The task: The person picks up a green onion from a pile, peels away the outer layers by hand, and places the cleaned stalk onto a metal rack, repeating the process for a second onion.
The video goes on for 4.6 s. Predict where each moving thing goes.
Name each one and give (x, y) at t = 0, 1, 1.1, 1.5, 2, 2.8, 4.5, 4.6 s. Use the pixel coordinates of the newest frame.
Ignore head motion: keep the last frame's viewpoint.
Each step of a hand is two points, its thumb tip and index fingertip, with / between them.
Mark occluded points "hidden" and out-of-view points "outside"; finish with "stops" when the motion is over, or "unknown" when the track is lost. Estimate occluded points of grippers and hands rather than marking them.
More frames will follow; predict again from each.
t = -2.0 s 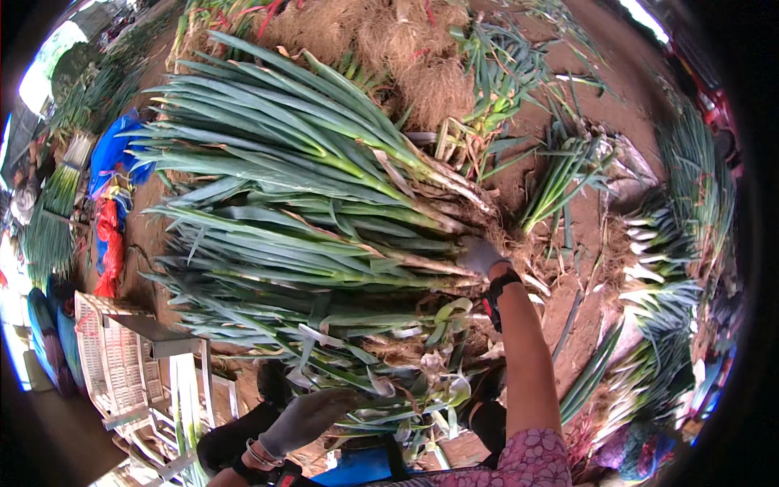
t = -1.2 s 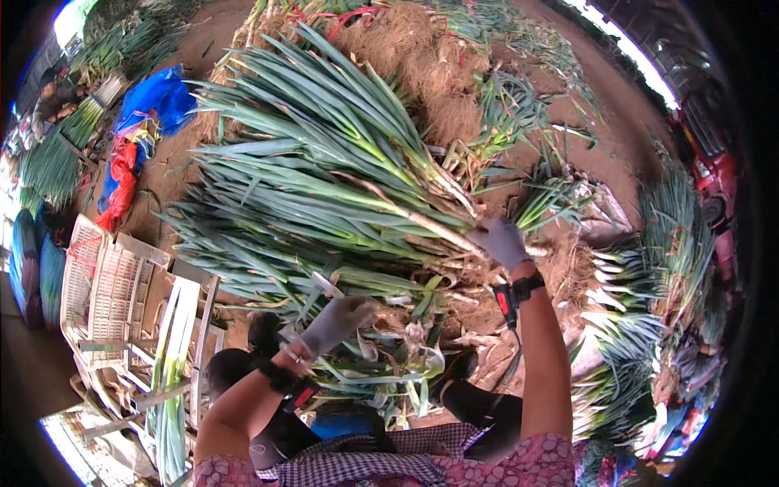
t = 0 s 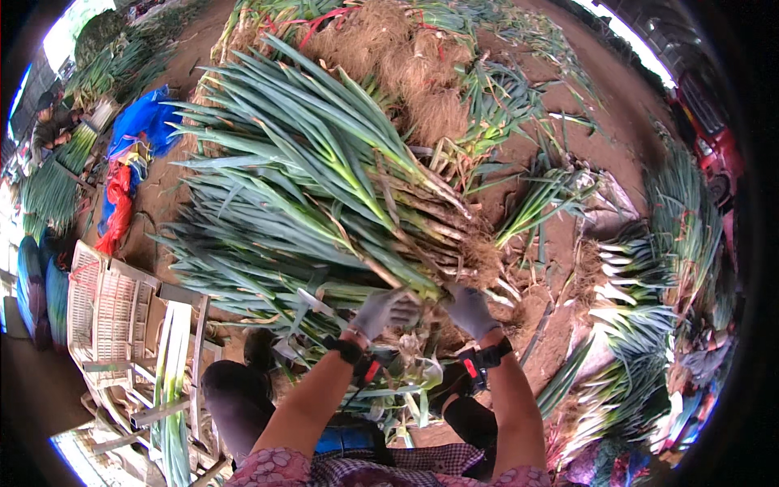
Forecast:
thick green onion: (359, 247) (474, 259) (493, 264) (305, 194) (248, 264) (189, 272) (173, 306) (173, 306)
left hand: (404, 287)/(412, 297) (466, 261)/(485, 248) (485, 250)/(508, 241) (166, 199)/(200, 193) (160, 266)/(186, 244) (165, 291)/(183, 274) (130, 322)/(159, 279) (129, 321)/(158, 278)
right hand: (441, 303)/(446, 289) (569, 309)/(574, 292) (572, 309)/(582, 286) (543, 299)/(565, 282) (318, 314)/(325, 278) (316, 352)/(325, 331) (213, 376)/(219, 365) (211, 382)/(216, 369)

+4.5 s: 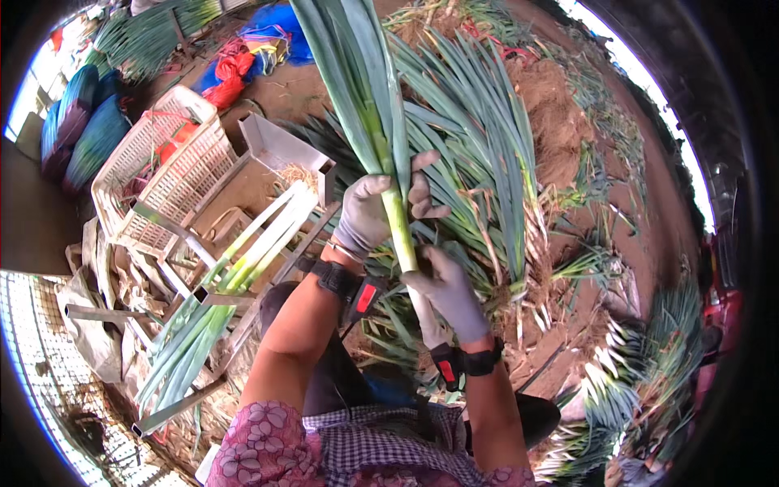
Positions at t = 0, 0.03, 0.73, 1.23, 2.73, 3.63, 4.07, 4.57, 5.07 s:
thick green onion: (389, 189) (391, 189) (355, 158) (389, 166) (403, 215) (387, 211) (385, 208) (510, 266) (278, 95)
left hand: (387, 171)/(434, 157) (388, 170)/(435, 156) (326, 140)/(365, 133) (414, 192)/(410, 201) (429, 235)/(427, 241) (420, 226)/(418, 233) (420, 215)/(426, 223) (518, 305)/(536, 257) (222, 129)/(226, 104)
right hand: (411, 268)/(412, 260) (404, 273)/(407, 263) (408, 318)/(427, 284) (436, 303)/(443, 309) (438, 322)/(440, 314) (441, 317)/(443, 309) (488, 362)/(497, 332) (535, 308)/(538, 296) (516, 263)/(506, 241)

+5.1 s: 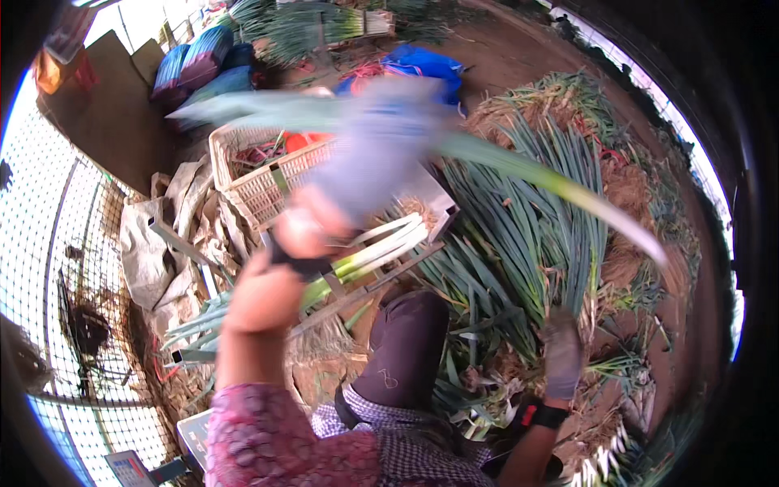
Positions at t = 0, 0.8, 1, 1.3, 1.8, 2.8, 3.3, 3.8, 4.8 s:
thick green onion: (456, 144) (349, 234) stops
slender green onion: hidden hidden hidden hidden hidden (581, 270) (565, 267) (566, 259) (535, 250)
green onion with a wilted leaf: hidden hidden (584, 309) (571, 317) (531, 303) (529, 312) (521, 304) stops
left hand: (441, 154)/(454, 141) (297, 252)/(301, 237) (309, 218)/(307, 205) (478, 265)/(491, 245) (518, 342)/(529, 331) (525, 338)/(524, 330) (506, 345)/(516, 332) (517, 338)/(529, 319) (529, 245)/(533, 242)
right hand: (577, 330)/(574, 314) (507, 354)/(500, 349) (529, 346)/(519, 339) (550, 348)/(552, 343) (532, 308)/(537, 306) (516, 366)/(523, 367) (563, 323)/(577, 315) (560, 310)/(564, 309) (480, 399)/(486, 398)

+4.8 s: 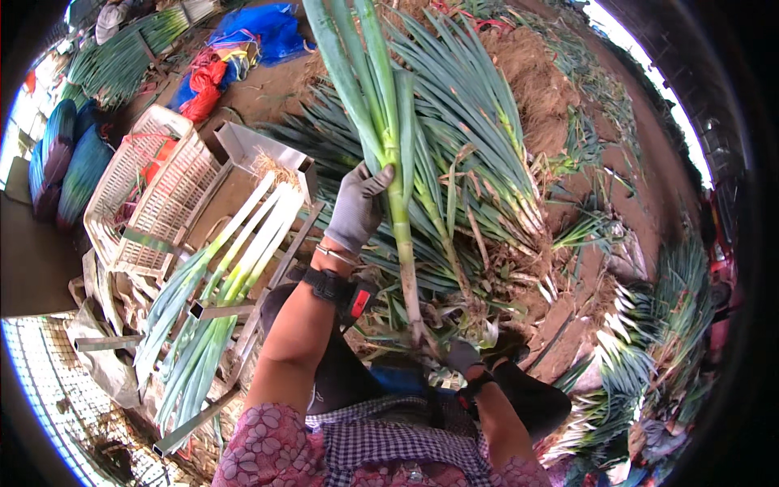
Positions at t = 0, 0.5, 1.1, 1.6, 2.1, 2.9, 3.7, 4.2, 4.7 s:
slender green onion: (392, 170) (392, 199) (391, 214) (371, 194) (385, 182) (364, 179) (365, 148) (348, 185) (338, 154)
left hand: (385, 167)/(391, 157) (411, 191)/(423, 190) (408, 200)/(413, 206) (385, 174)/(387, 169) (401, 193)/(404, 172) (381, 164)/(372, 156) (381, 164)/(390, 165) (356, 162)/(363, 172) (366, 150)/(377, 156)
right hand: (439, 334)/(445, 327) (410, 245)/(410, 229) (417, 292)/(429, 296) (415, 268)/(427, 250) (416, 248)/(426, 234) (424, 287)/(431, 273) (422, 306)/(421, 306) (474, 385)/(468, 395) (466, 352)/(460, 343)

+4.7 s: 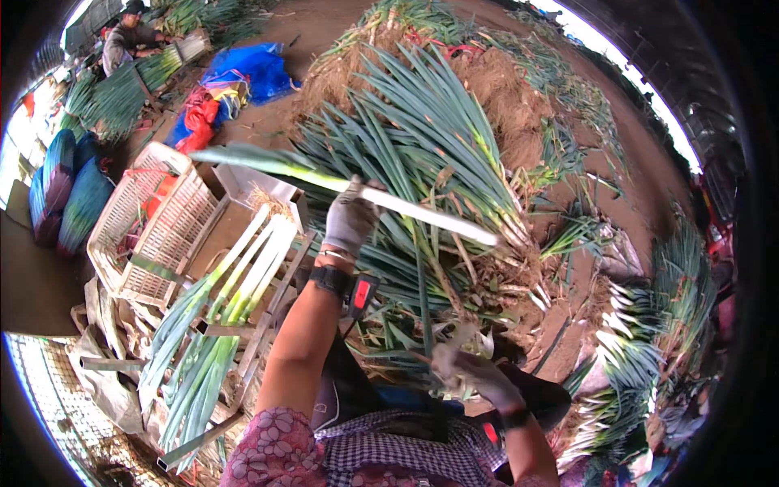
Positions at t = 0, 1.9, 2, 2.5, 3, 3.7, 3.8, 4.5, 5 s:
thick green onion: (217, 270) (217, 270) (217, 270) (217, 270) (202, 299) (181, 270) (200, 254) (377, 207) (351, 197)
slender green onion: (335, 184) (485, 230) (358, 129) (160, 279) (185, 285) stops
left hand: (360, 180)/(370, 185) (497, 254)/(506, 237) (335, 163)/(348, 131) (151, 289)/(154, 286) (172, 295)/(172, 289) (188, 272)/(186, 257) (205, 261)/(202, 232) (395, 220)/(395, 209) (356, 191)/(354, 189)
right hand: (462, 359)/(456, 353) (667, 259)/(670, 217) (645, 237)/(641, 196) (436, 284)/(429, 285) (420, 300)/(416, 304) (373, 272)/(366, 261) (323, 249)/(307, 221) (396, 257)/(408, 237) (395, 295)/(399, 287)

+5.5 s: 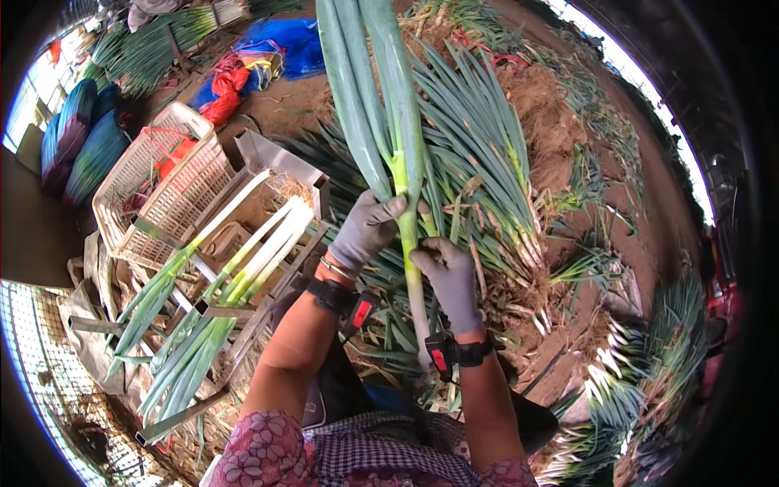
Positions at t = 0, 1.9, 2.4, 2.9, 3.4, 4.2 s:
thick green onion: (403, 195) (351, 175) (490, 297) (168, 183) (191, 250) (209, 269)
left hand: (404, 194)/(419, 192) (402, 185)/(406, 187) (490, 315)/(510, 299) (150, 206)/(151, 190) (195, 260)/(187, 254) (242, 222)/(255, 212)
right hand: (416, 255)/(419, 246) (456, 306)/(455, 287) (603, 367)/(609, 342) (482, 291)/(479, 288) (451, 304)/(451, 306) (436, 288)/(444, 279)

